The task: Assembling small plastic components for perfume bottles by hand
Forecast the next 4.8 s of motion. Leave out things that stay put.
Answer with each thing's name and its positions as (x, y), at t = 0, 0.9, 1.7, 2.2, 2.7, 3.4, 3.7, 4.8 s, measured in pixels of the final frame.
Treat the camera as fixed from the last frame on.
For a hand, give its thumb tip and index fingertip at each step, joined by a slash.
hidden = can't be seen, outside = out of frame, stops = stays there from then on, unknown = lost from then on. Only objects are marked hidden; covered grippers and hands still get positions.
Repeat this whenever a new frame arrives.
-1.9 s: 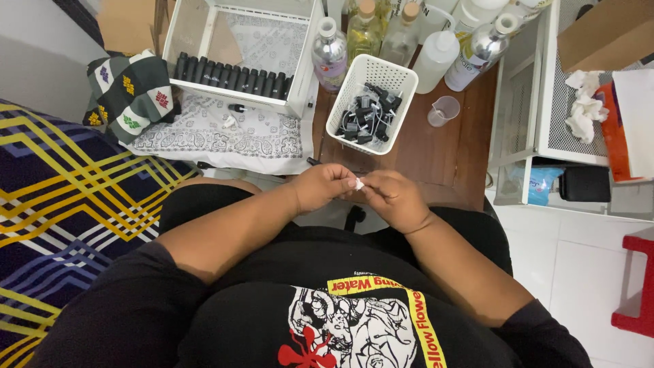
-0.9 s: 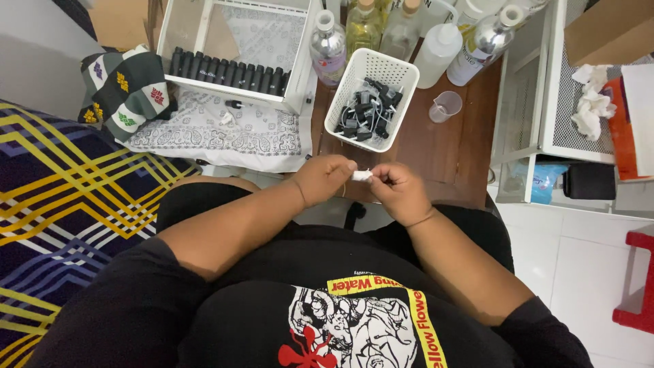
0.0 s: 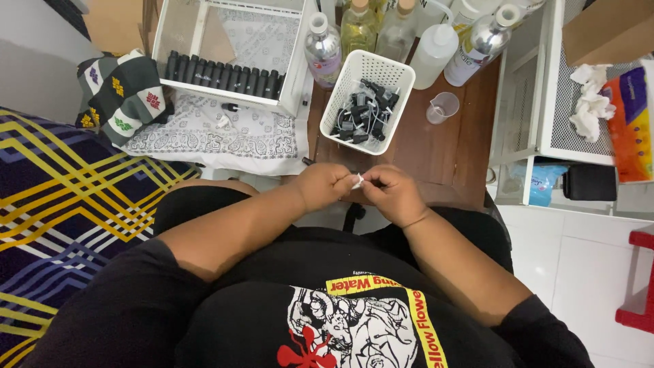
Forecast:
crumpled white tissue: (359, 180) (358, 176) (360, 186) (356, 180) (365, 180) (356, 173) (360, 182) (371, 169)
left hand: (357, 178)/(350, 188) (355, 171)/(351, 175) (360, 176)/(359, 177) (362, 185)/(359, 182) (366, 181)/(360, 180) (359, 179)/(355, 169) (360, 185)/(354, 177) (311, 147)/(315, 139)
right hand: (361, 182)/(362, 178) (359, 180)/(357, 172) (358, 185)/(357, 184) (362, 183)/(362, 181) (362, 184)/(362, 184) (361, 179)/(360, 174) (361, 184)/(359, 184) (377, 175)/(382, 174)

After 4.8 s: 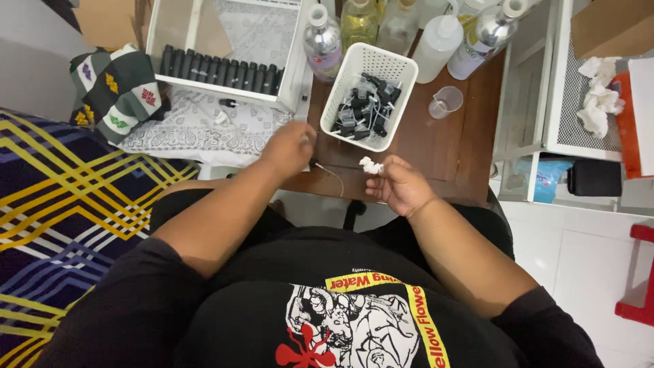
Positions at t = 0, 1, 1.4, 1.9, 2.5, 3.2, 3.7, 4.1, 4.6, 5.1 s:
crumpled white tissue: (371, 166) (360, 173) (359, 182) (361, 179) (384, 167) (439, 140) (364, 174) (398, 144) (380, 162) (381, 166)
black spray pump with dip tube: (313, 163) (335, 179) (351, 191) (350, 189) (355, 191) (346, 181) (355, 183) (355, 167) (351, 144) (362, 161)
left hand: (309, 144)/(314, 136) (333, 174)/(336, 188) (355, 185)/(349, 197) (357, 189)/(351, 200) (356, 187)/(354, 199) (346, 179)/(347, 191) (355, 188)/(351, 199) (354, 169)/(354, 181) (347, 143)/(354, 133) (360, 164)/(370, 151)
right hand: (377, 172)/(383, 171) (365, 185)/(370, 181) (352, 196)/(360, 172) (354, 188)/(353, 179) (378, 173)/(376, 175) (431, 145)/(429, 146) (362, 181)/(360, 185) (395, 150)/(392, 151) (377, 163)/(371, 157) (360, 185)/(368, 157)

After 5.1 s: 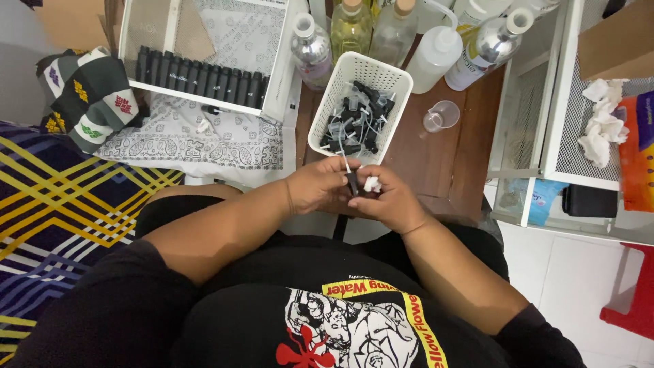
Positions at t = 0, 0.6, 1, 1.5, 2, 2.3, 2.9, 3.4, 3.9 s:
crumpled white tissue: (373, 184) (369, 201) (372, 198) (377, 195) (375, 202) (370, 210) (357, 214) (360, 206) (310, 192)
black spray pump with dip tube: (353, 183) (357, 201) (363, 192) (366, 189) (365, 196) (360, 204) (348, 209) (343, 202) (390, 180)
left hand: (350, 183)/(362, 168) (360, 191)/(367, 198) (360, 188)/(363, 200) (363, 189)/(363, 198) (362, 190)/(364, 202) (360, 197)/(359, 209) (351, 203)/(346, 213) (330, 209)/(328, 215) (307, 195)/(309, 206)
right hand: (351, 203)/(360, 174) (341, 220)/(341, 180) (352, 206)/(348, 181) (355, 199)/(352, 178) (355, 205)/(354, 185) (344, 214)/(347, 193) (335, 221)/(335, 206) (341, 207)/(340, 199) (382, 176)/(394, 186)

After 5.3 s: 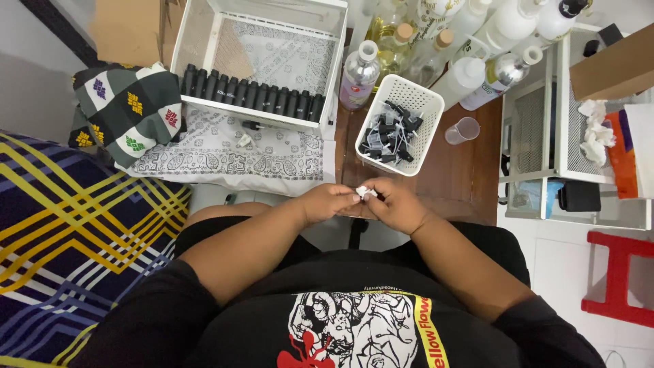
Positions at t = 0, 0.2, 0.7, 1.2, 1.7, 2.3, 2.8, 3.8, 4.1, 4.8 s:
crumpled white tissue: (365, 191) (364, 194) (385, 181) (434, 158) (435, 176) (429, 179) (426, 190) hidden hidden hidden
black spray pump with dip tube: (250, 125) (250, 125) (250, 125) (250, 125) (254, 126) (256, 137) (279, 157) (413, 216) (381, 161) (395, 222)
small clear plastic cap: hidden hidden hidden hidden hidden hidden hidden hidden (443, 218) (410, 229)
left hand: (359, 199)/(358, 200) (357, 191)/(356, 196) (355, 190)/(359, 192) (330, 166)/(333, 163) (257, 143)/(255, 132) (259, 142)/(252, 133) (274, 143)/(289, 154) (416, 212)/(416, 208) (389, 147)/(396, 159) (397, 201)/(410, 212)
right hand: (364, 196)/(360, 189) (359, 200)/(358, 188) (380, 186)/(384, 178) (427, 160)/(432, 159) (434, 175)/(435, 168) (429, 178)/(429, 173) (425, 184)/(424, 182) (409, 226)/(416, 238) (437, 222)/(433, 215) (403, 235)/(407, 210)

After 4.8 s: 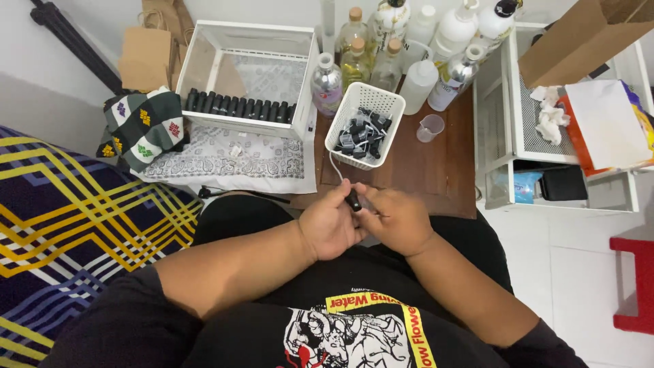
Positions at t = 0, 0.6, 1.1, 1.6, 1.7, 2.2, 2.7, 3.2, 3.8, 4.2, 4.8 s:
crumpled white tissue: hidden (378, 215) (381, 213) (389, 207) (389, 204) (387, 193) (380, 201) (378, 203) (371, 204) stops
black spray pump with dip tube: (353, 200) (352, 203) (352, 201) (340, 189) (337, 187) (343, 193) (340, 192) (338, 193) (339, 192) (338, 188) (343, 187)
left hand: (351, 179)/(365, 190) (348, 189)/(358, 194) (352, 188)/(359, 190) (365, 196)/(353, 184) (362, 194)/(350, 184) (368, 206)/(357, 193) (366, 204)/(353, 193) (367, 205)/(350, 194) (368, 202)/(350, 192) stops
right hand: (358, 210)/(360, 187) (351, 222)/(363, 203) (353, 213)/(355, 200) (371, 201)/(365, 185) (391, 195)/(384, 178) (385, 202)/(392, 189) (377, 208)/(379, 194) (378, 206)/(378, 196) stops

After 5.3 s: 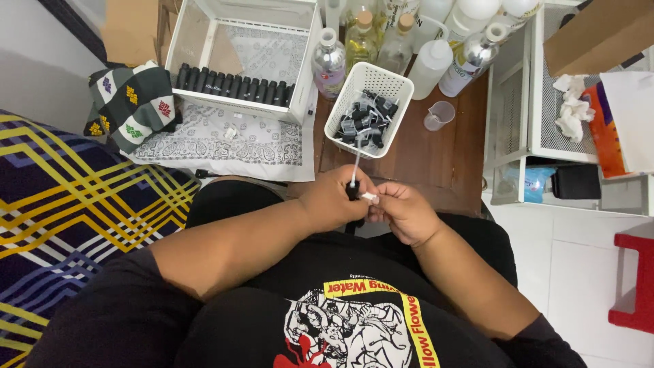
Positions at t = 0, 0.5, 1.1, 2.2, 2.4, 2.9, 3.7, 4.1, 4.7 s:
crumpled white tissue: (370, 197) (373, 187) (377, 183) (396, 160) (400, 169) (393, 198) (392, 219) (387, 221) (373, 224)
black spray pump with dip tube: (353, 189) (348, 178) (350, 173) (342, 132) (359, 143) (381, 189) (394, 191) (387, 192) (373, 198)
left hand: (368, 202)/(364, 193) (372, 187)/(358, 178) (372, 179)/(358, 172) (342, 123)/(347, 125) (358, 130)/(369, 132) (389, 176)/(379, 183) (376, 185)/(389, 190) (382, 198)/(376, 195) (369, 194)/(363, 193)
right hand: (368, 197)/(370, 199) (379, 192)/(379, 191) (381, 188)/(382, 186) (397, 170)/(403, 166) (410, 168)/(403, 163) (370, 207)/(376, 167) (379, 202)/(383, 182) (374, 201)/(374, 183) (362, 207)/(364, 185)

